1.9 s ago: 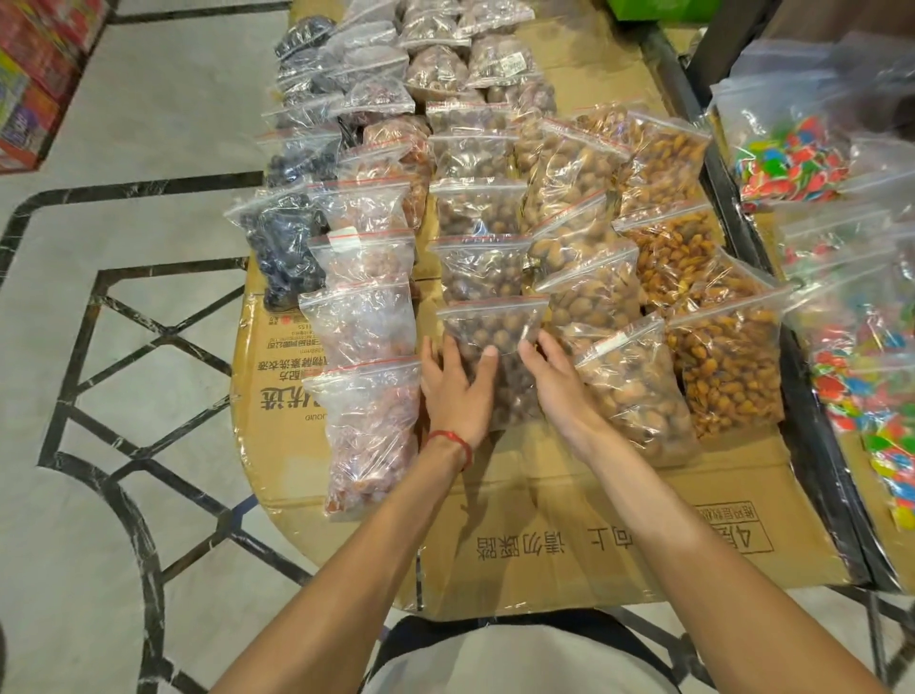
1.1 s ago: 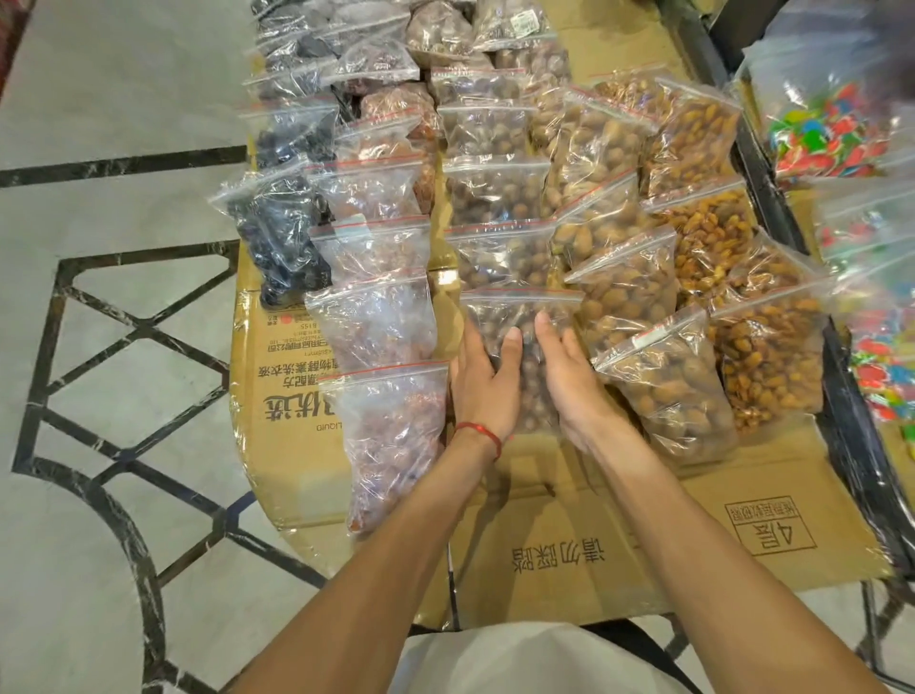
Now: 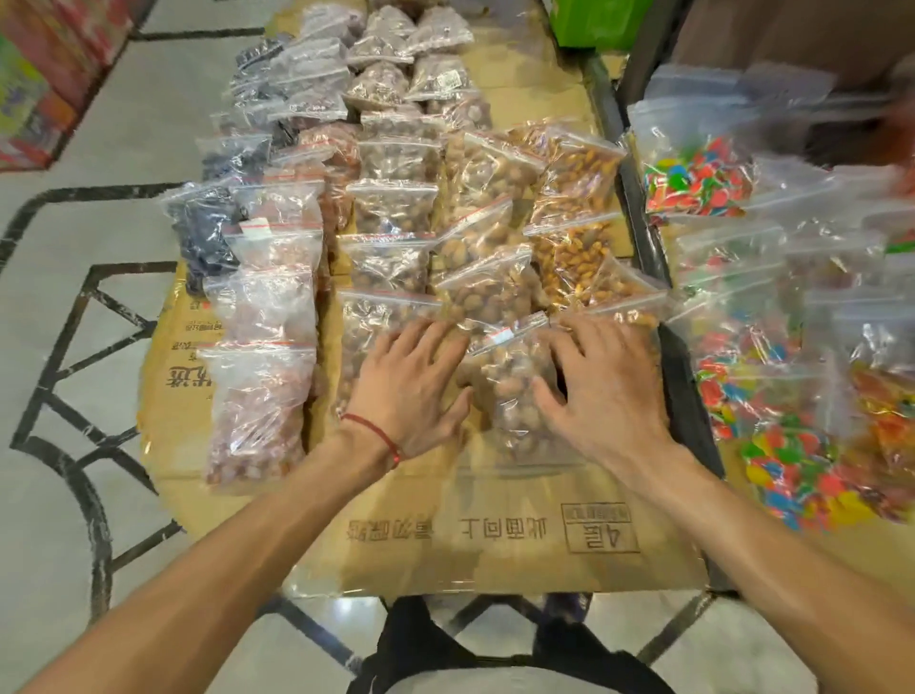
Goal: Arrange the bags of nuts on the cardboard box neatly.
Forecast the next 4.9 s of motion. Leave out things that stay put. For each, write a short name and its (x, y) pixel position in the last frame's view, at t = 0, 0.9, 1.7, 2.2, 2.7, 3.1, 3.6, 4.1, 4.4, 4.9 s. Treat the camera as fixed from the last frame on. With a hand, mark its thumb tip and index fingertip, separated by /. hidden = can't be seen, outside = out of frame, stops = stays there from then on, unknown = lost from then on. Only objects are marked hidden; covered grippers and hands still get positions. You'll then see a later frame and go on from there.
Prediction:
left hand: (467, 388)/(454, 339) (516, 252)/(499, 226) (496, 180)/(459, 179) (479, 168)/(439, 165) (479, 174)/(450, 158) (482, 190)/(455, 175) (485, 293)/(469, 271) (491, 293)/(480, 294) (501, 279)/(482, 260) (489, 262)/(470, 255)
right hand: (540, 370)/(554, 339) (591, 238)/(594, 226) (497, 166)/(532, 176) (494, 154)/(518, 165) (502, 136)/(517, 167) (525, 200)/(525, 192) (509, 258)/(509, 254) (502, 251)/(521, 244) (508, 251)/(519, 249) (498, 265)/(519, 251)

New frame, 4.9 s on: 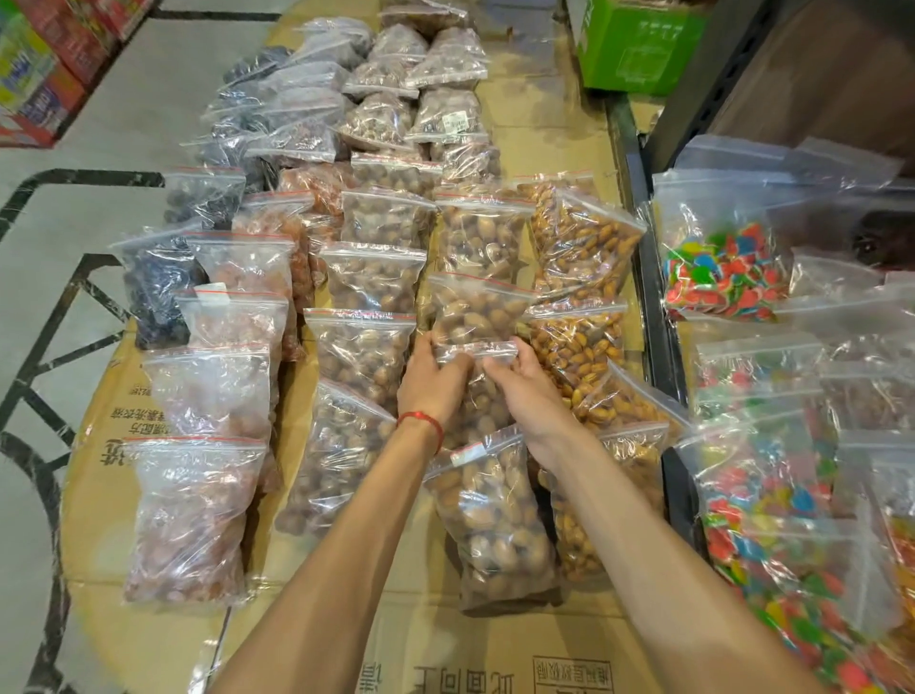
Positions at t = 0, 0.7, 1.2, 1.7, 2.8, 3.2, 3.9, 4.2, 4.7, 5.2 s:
bag of pecans: (480, 393) (474, 396) (487, 389) (467, 371) stops
bag of pecans with white label: (495, 518) (495, 518) (495, 518) (491, 505) (486, 495) (492, 492) (482, 493) (483, 492) (487, 481) (487, 481)
left hand: (473, 358)/(455, 340) (467, 366)/(433, 314) (476, 361)/(432, 311) (464, 517)/(447, 492) (470, 447)/(433, 428) (473, 445)/(450, 426) (453, 436)/(435, 433) (475, 446)/(439, 436) (586, 472)/(553, 417) (613, 313)/(596, 264)
right hand: (484, 360)/(513, 336) (486, 370)/(506, 320) (499, 364)/(523, 325) (523, 513)/(530, 461) (482, 431)/(535, 403) (490, 429)/(520, 401) (473, 428)/(509, 392) (486, 458)/(522, 405) (668, 460)/(670, 411) (670, 323)/(686, 312)

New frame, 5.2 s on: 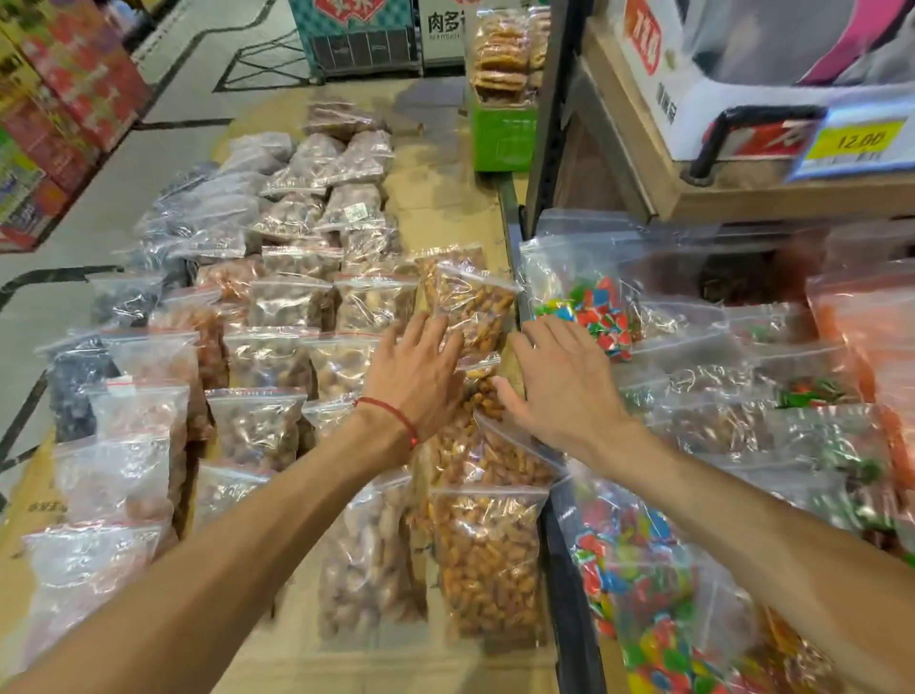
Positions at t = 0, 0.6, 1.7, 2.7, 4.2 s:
bag of almonds: (472, 393) (472, 393) (472, 393) (465, 377) (460, 372)
bag of almonds: (488, 561) (488, 561) (488, 561) (488, 561) (480, 542)
left hand: (462, 370)/(450, 328) (461, 318)/(439, 278) (455, 342)/(429, 315) (468, 387)/(433, 368) (474, 498)/(403, 452)
right hand: (498, 376)/(527, 363) (481, 322)/(497, 288) (490, 335)/(499, 314) (487, 396)/(503, 363) (485, 481)/(507, 453)

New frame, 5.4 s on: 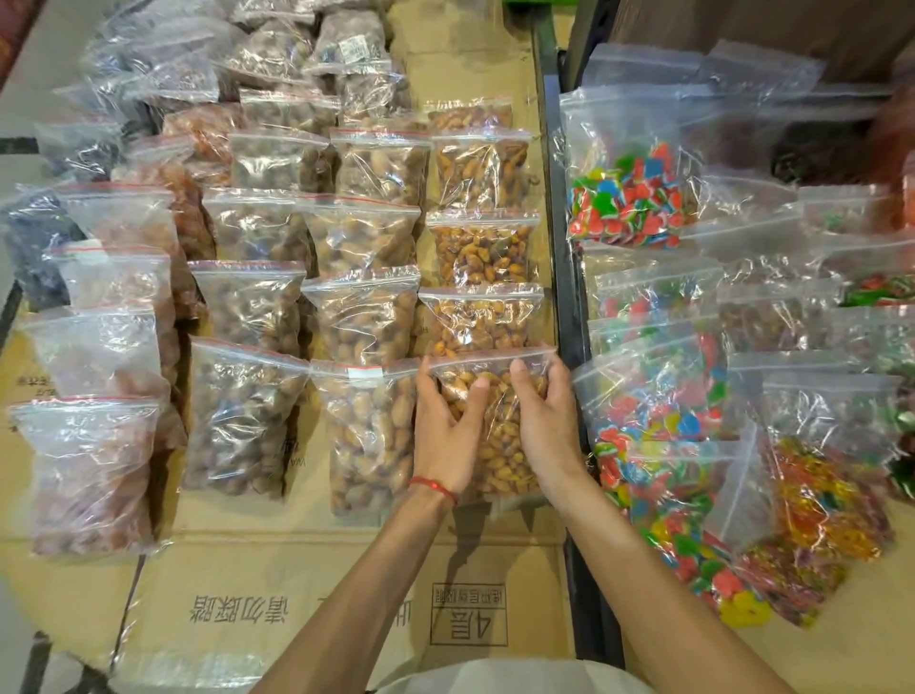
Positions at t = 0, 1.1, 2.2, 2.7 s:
left hand: (485, 374)/(438, 353) (489, 359)/(439, 331) (478, 217)/(421, 202) (474, 221)/(432, 204)
right hand: (514, 359)/(534, 339) (515, 347)/(549, 324) (491, 226)/(523, 214) (490, 222)/(517, 221)

